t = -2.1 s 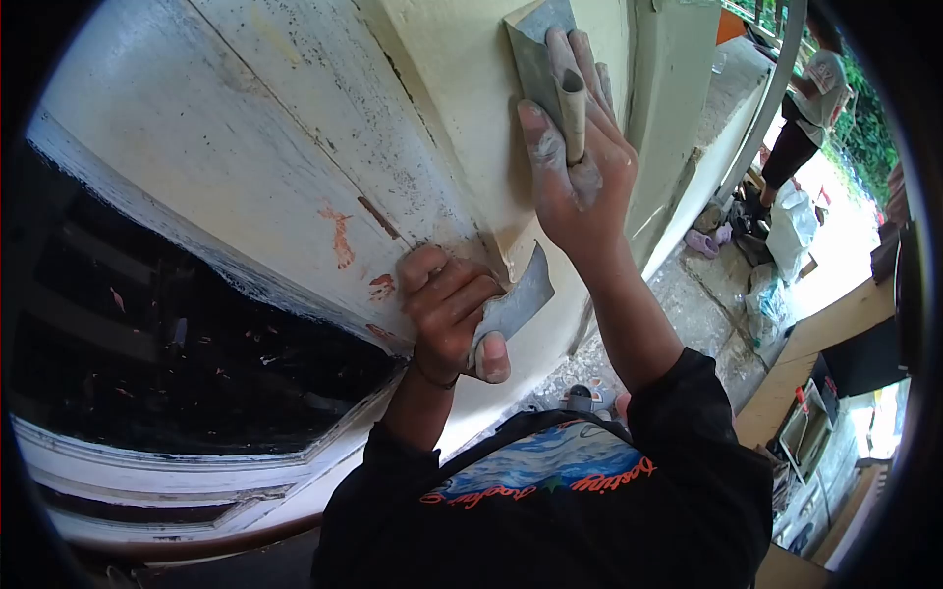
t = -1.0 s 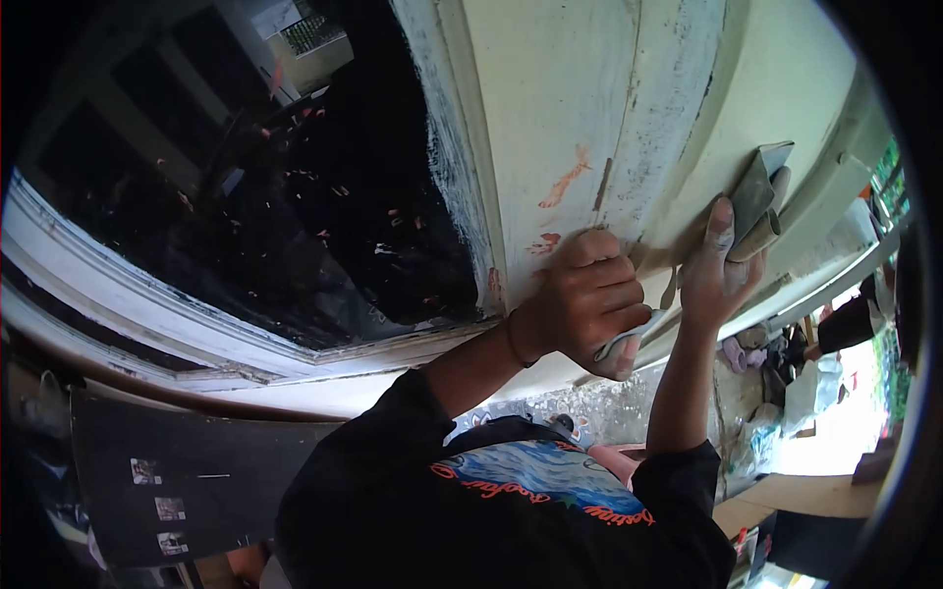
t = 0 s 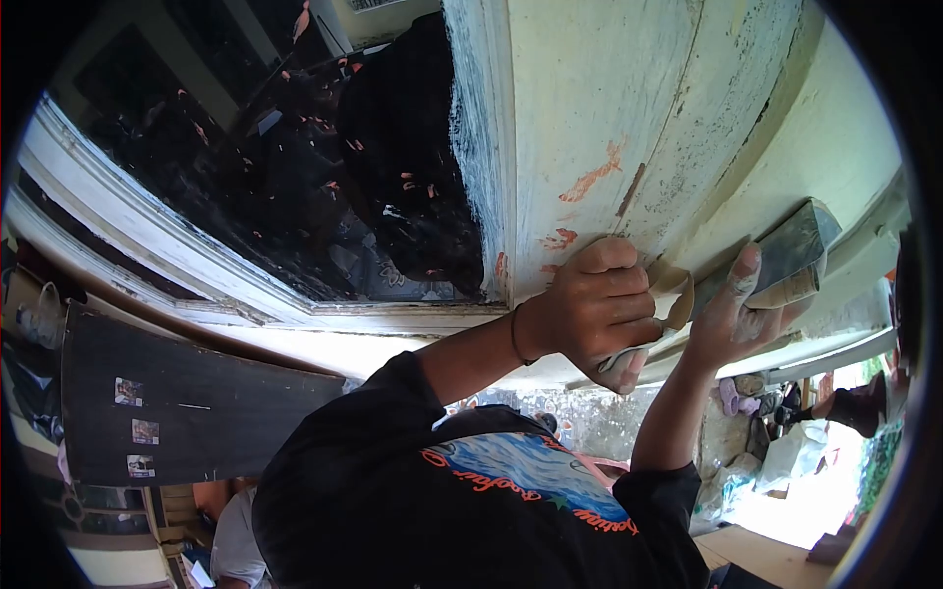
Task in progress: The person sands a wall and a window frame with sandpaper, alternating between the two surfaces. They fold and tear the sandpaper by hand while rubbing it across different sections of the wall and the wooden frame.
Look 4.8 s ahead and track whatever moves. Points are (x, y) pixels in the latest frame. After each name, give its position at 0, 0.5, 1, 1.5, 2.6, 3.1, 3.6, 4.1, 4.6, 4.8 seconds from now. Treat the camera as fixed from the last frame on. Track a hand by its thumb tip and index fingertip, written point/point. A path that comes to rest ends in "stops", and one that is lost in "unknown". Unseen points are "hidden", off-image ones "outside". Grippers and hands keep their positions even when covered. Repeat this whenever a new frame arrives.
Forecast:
large folded gray sandpaper: (776, 259) (766, 259) (780, 263) (759, 261) (760, 259) (744, 266) (790, 250) (786, 268) (746, 260) (783, 253)
small torn gray sandpaper: (662, 320) (666, 318) (666, 318) (656, 325) (650, 342) (644, 338) (652, 344) stops
left hand: (636, 351)/(636, 322) (640, 353)/(641, 320) (635, 354)/(642, 324) (636, 352)/(638, 322) (645, 366)/(625, 326) (642, 363)/(627, 326) (648, 365)/(630, 325) (642, 371)/(628, 329) stops
right hand: (748, 246)/(800, 238) (721, 250)/(776, 234) (754, 254)/(788, 249) (710, 259)/(745, 240) (730, 265)/(737, 264) (700, 274)/(732, 242) (757, 249)/(771, 232) (753, 271)/(782, 252) (707, 268)/(727, 245) (739, 257)/(763, 230)

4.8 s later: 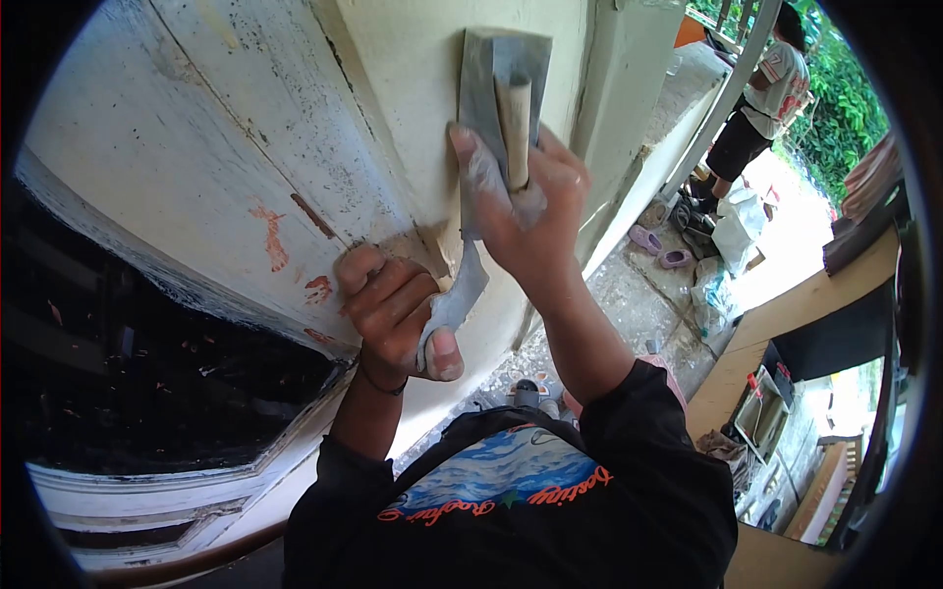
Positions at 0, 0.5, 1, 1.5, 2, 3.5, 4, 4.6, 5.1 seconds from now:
large folded gray sandpaper: (502, 118) (565, 139) (535, 147) (501, 248) (509, 236) (513, 171) (504, 190) (509, 151) (492, 178)
small torn gray sandpaper: (457, 296) (449, 298) (451, 285) (401, 348) (453, 281) (327, 277) (323, 278) (331, 276) (332, 277)
left hand: (452, 333)/(434, 296) (444, 324)/(425, 298) (454, 311)/(432, 292) (440, 376)/(374, 353) (475, 278)/(440, 258) (378, 253)/(312, 238) (380, 253)/(348, 246) stops
right hand: (464, 163)/(464, 122) (538, 132)/(529, 138) (511, 158)/(516, 133) (496, 284)/(488, 245) (484, 277)/(487, 234) (476, 227)/(483, 168) (473, 238)/(470, 180) (474, 212)/(475, 146) (475, 251)/(467, 183)

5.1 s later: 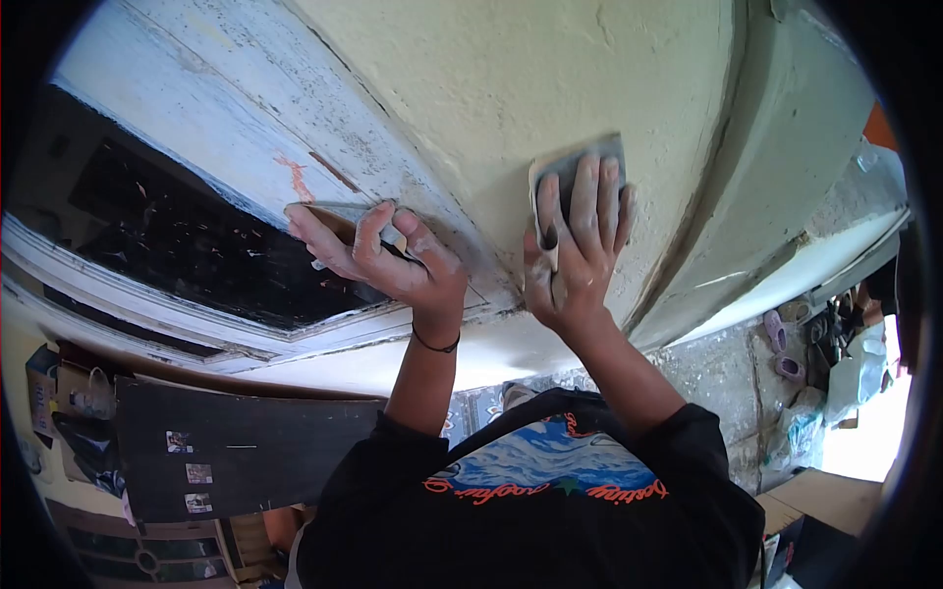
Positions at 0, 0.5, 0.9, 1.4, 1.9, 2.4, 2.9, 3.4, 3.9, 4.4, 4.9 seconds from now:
large folded gray sandpaper: (576, 186) (539, 163) (536, 207) (533, 176) (531, 163) (528, 128) (546, 144) (579, 230) (600, 159) (582, 149) (568, 41)
right hand: (529, 255)/(538, 181) (497, 216)/(500, 154) (501, 243)/(498, 182) (497, 233)/(485, 161) (487, 210)/(493, 143) (486, 192)/(492, 118) (503, 211)/(504, 148) (537, 256)/(541, 204) (547, 212)/(554, 138) (529, 215)/(537, 126) (510, 133)/outside

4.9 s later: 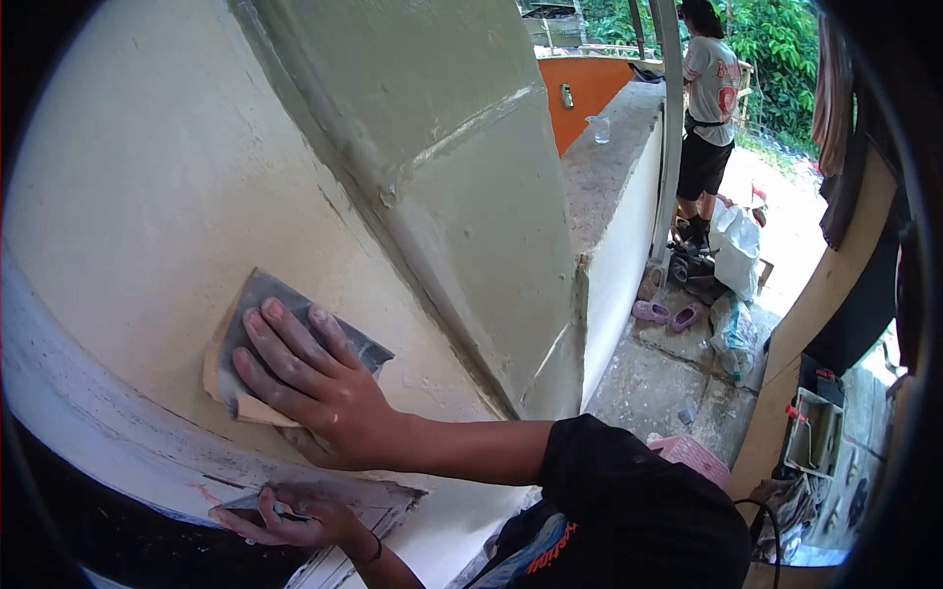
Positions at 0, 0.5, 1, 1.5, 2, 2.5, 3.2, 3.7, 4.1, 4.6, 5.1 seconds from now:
large folded gray sandpaper: (286, 349) (272, 349) (273, 354) (174, 322) (133, 250) (217, 363) hidden hidden (406, 435) (375, 436) (367, 436)
right hand: (294, 417)/(244, 350) (277, 422)/(240, 351) (288, 419)/(234, 354) (186, 373)/(173, 313) (77, 264)/(69, 177) (240, 412)/(203, 366) unknown

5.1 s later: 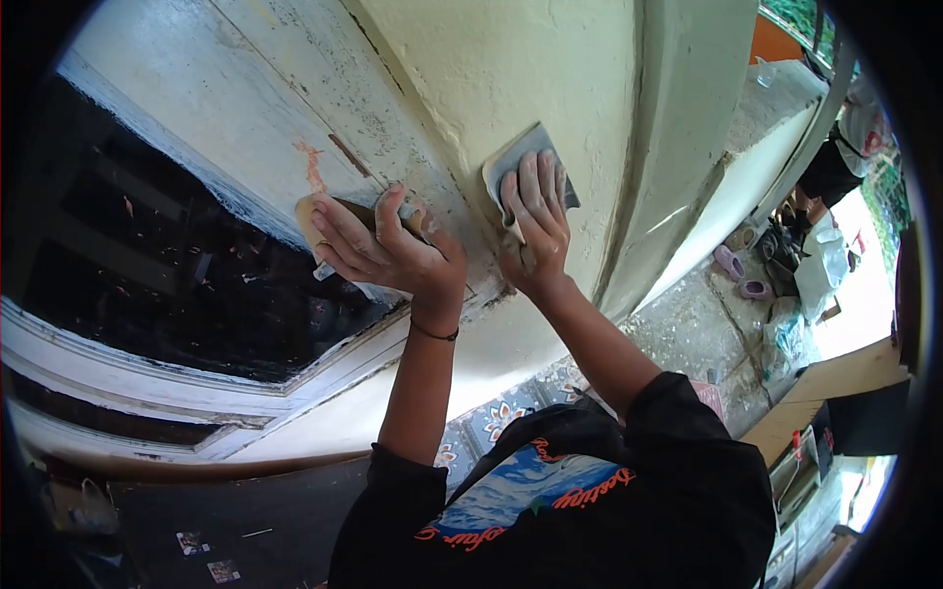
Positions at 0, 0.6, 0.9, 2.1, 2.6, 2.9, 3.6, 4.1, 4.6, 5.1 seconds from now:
large folded gray sandpaper: (528, 180) (549, 297) (633, 384) (504, 393) (520, 389) (565, 349) (576, 224) (569, 214) (575, 196) (579, 216)
small torn gray sandpaper: (354, 221) (384, 259) (469, 434) (522, 434) (490, 433) (441, 428) (395, 316) (398, 308) (402, 300) (402, 300)
left hand: (415, 210)/(394, 187) (446, 276)/(404, 236) (462, 429)/(456, 420) (493, 416)/(504, 414) (461, 422)/(467, 405) (423, 418)/(424, 410) (415, 306)/(356, 308) unknown
right hand: (506, 222)/(499, 171) (551, 327)/(548, 303) (631, 394)/(633, 404) (541, 394)/(535, 379) (527, 398)/(516, 391) (565, 335)/(554, 322) (553, 239)/(564, 208) (550, 234)/(555, 210) (551, 210)/(556, 195) (561, 221)/(563, 203)

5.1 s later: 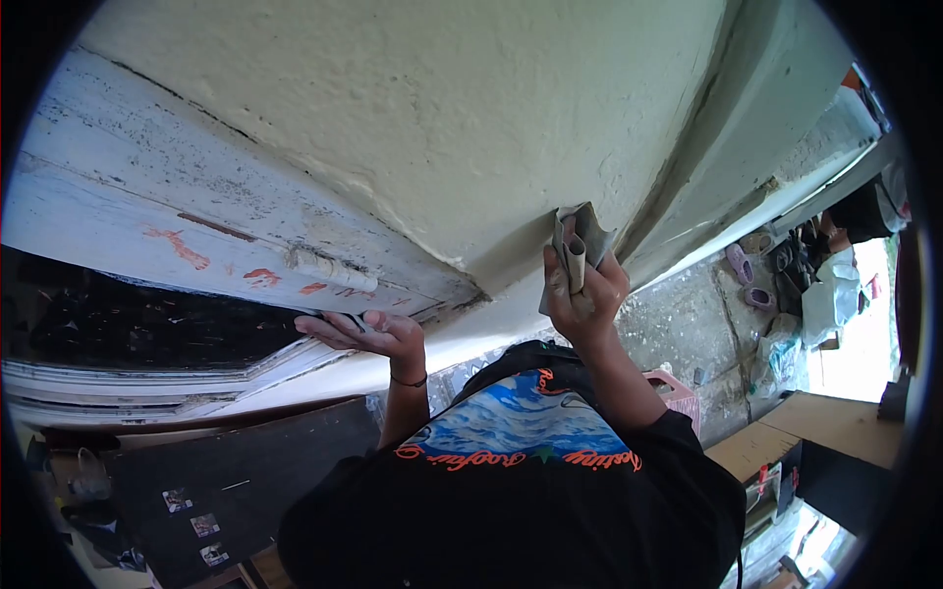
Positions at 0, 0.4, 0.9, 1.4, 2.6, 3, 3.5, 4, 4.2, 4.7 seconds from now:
large folded gray sandpaper: (575, 250) (569, 245) (582, 216) (580, 224) (561, 236) (566, 234) (572, 248) (559, 248) (564, 218) (565, 244)
right hand: (551, 251)/(557, 230) (540, 250)/(548, 241) (546, 232)/(556, 210) (543, 239)/(555, 229) (524, 249)/(543, 239) (534, 245)/(541, 245) (545, 268)/(555, 245) (534, 273)/(541, 228) (529, 274)/(533, 207) (533, 243)/(543, 221)

